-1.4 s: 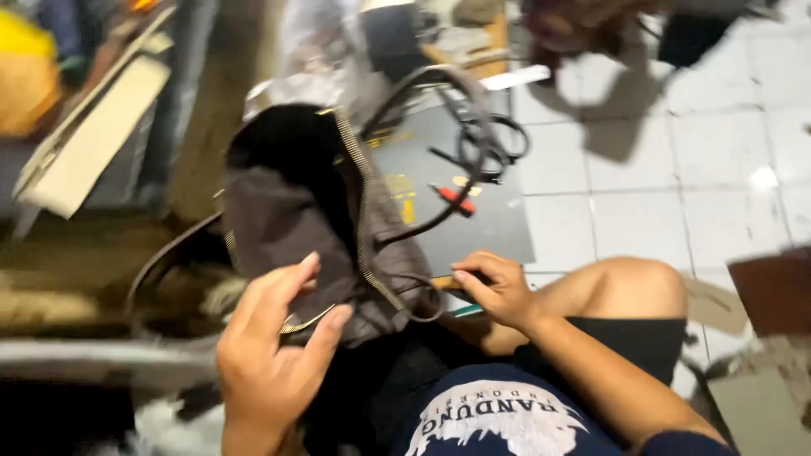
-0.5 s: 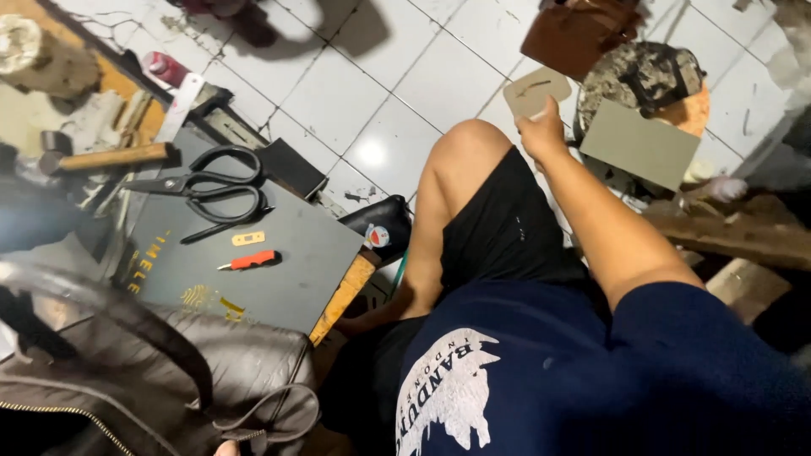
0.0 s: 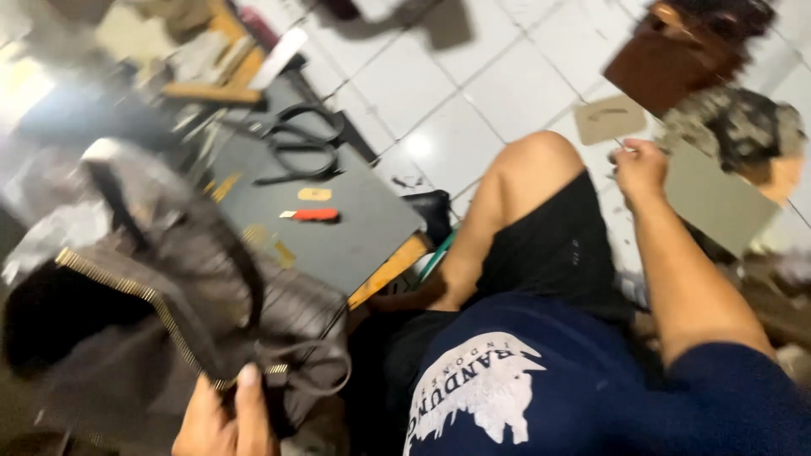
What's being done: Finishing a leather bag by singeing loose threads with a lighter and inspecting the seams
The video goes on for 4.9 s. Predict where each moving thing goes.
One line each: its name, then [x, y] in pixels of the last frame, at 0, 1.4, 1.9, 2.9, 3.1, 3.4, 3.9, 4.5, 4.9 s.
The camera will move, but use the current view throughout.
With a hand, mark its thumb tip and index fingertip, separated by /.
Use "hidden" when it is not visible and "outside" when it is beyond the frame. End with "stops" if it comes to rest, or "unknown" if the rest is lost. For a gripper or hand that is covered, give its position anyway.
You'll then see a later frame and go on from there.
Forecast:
dark brown leather handbag with gold zipper: [171, 336] [148, 355] [155, 343] [172, 340] stops
left hand: [266, 375]/[242, 341] [253, 386]/[223, 343] [262, 383]/[228, 344] [260, 394]/[224, 351] [261, 396]/[225, 352] [263, 398]/[225, 354] [261, 403]/[234, 349] [248, 400]/[231, 345] [249, 396]/[229, 343]
right hand: [617, 153]/[618, 144] [275, 342]/[230, 308] [291, 321]/[265, 304] [320, 299]/[311, 296] [320, 301]/[312, 299] [321, 304]/[313, 302] stops

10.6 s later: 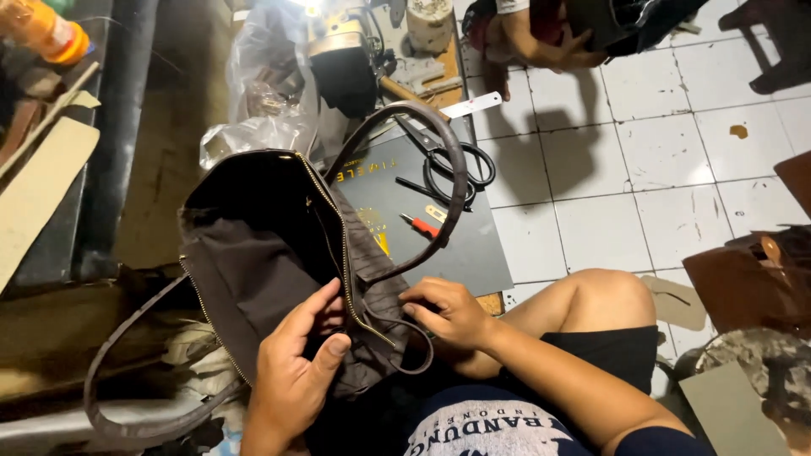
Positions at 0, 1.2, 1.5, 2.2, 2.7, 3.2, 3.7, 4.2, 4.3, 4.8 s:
left hand: [348, 339]/[334, 287] [355, 413]/[321, 355] [353, 405]/[317, 346] [370, 380]/[340, 300] [366, 387]/[336, 304] [366, 369]/[331, 300] [375, 366]/[336, 291] [352, 354]/[350, 303] [349, 355]/[353, 305] [345, 360]/[356, 310]
right hand: [411, 308]/[404, 301] [410, 295]/[404, 289] [412, 297]/[405, 291] [413, 300]/[408, 295] [417, 302]/[412, 296] [417, 312]/[412, 306] [412, 316]/[407, 310] [395, 330]/[382, 299] [387, 334]/[375, 294] [370, 320]/[364, 280]

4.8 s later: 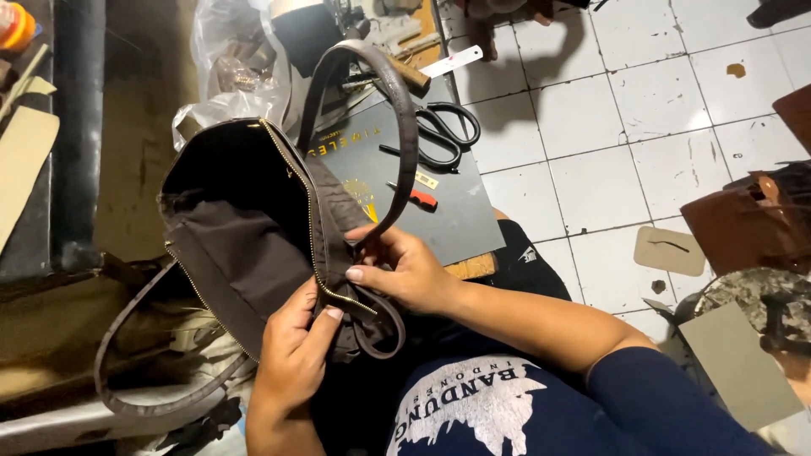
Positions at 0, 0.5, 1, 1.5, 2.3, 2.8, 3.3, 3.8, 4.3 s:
right hand: [357, 277]/[348, 240] [359, 270]/[348, 242] [367, 266]/[357, 237] [396, 264]/[391, 255] [404, 274]/[397, 265] [404, 275]/[398, 267] [406, 275]/[404, 275] stops

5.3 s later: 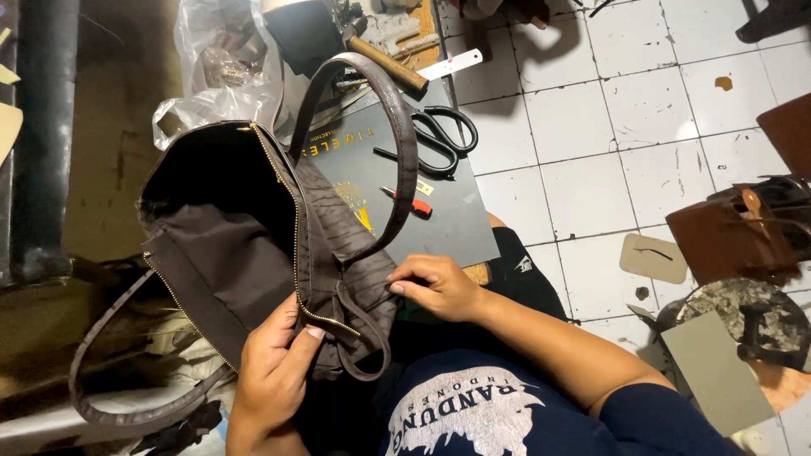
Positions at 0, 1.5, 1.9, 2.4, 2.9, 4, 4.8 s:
dark brown leather handbag with gold zipper: [260, 246] [247, 250] [244, 252] [229, 246] [235, 242] [246, 251] [245, 242]
left hand: [316, 332]/[326, 289] [342, 339]/[322, 249] [328, 292]/[338, 290] [299, 287]/[316, 293] [304, 288]/[322, 281] [326, 310]/[324, 273] [326, 292]/[331, 291]
right hand: [397, 287]/[392, 284] [350, 311]/[336, 251] [356, 296]/[341, 246] [376, 300]/[363, 264] [356, 328]/[353, 294] [358, 288]/[362, 283] [359, 274]/[372, 267]

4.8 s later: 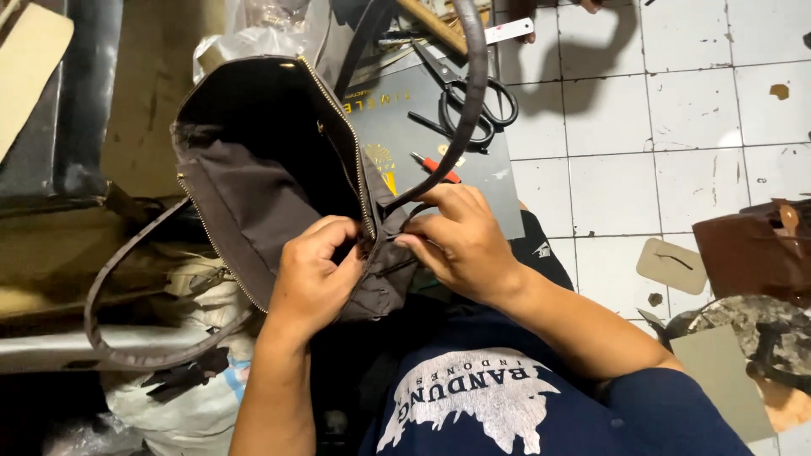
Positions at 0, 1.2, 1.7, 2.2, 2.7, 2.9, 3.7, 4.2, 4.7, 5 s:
left hand: [360, 249]/[365, 248] [363, 255]/[356, 257] [362, 259]/[360, 259] [355, 264]/[368, 249] [354, 267]/[366, 253] [352, 265]/[363, 255] stops
right hand: [397, 233]/[410, 227] [407, 246]/[414, 242] [411, 234]/[413, 232] [411, 233]/[408, 218] [413, 243]/[413, 235] [410, 242]/[406, 245] [407, 248]/[414, 241] stops

